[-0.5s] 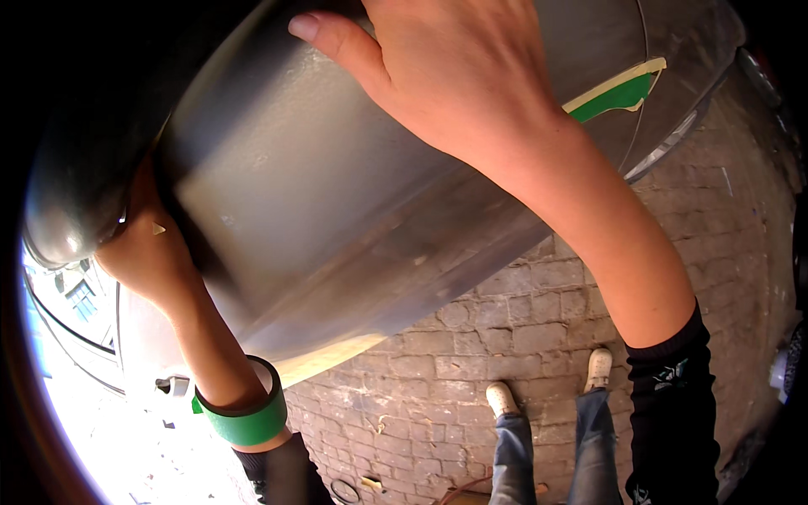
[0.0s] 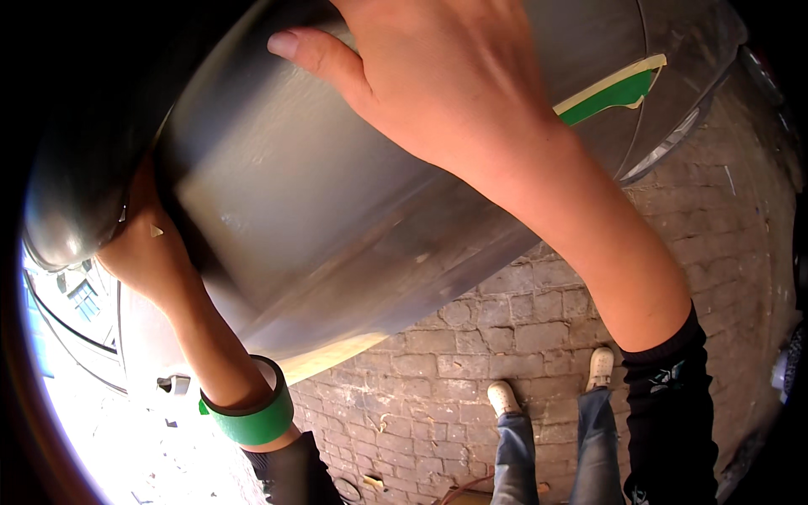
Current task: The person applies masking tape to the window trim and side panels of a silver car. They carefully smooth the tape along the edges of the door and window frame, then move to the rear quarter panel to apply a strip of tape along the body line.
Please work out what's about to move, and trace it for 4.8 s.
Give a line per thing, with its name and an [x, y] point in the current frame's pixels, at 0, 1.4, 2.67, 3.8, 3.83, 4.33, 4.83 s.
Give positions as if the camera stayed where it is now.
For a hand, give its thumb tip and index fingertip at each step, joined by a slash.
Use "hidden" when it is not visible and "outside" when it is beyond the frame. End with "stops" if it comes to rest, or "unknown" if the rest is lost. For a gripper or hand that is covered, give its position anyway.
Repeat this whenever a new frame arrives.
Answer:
left hand: [144, 152]/[119, 152] [144, 155]/[126, 147] [148, 147]/[111, 152] [150, 148]/[113, 155] [150, 146]/[113, 152] [146, 131]/[115, 125] [141, 135]/[100, 138]
right hand: [308, 38]/outside [283, 48]/outside [301, 48]/outside [304, 56]/outside [298, 57]/outside [256, 91]/outside [256, 131]/[263, 3]

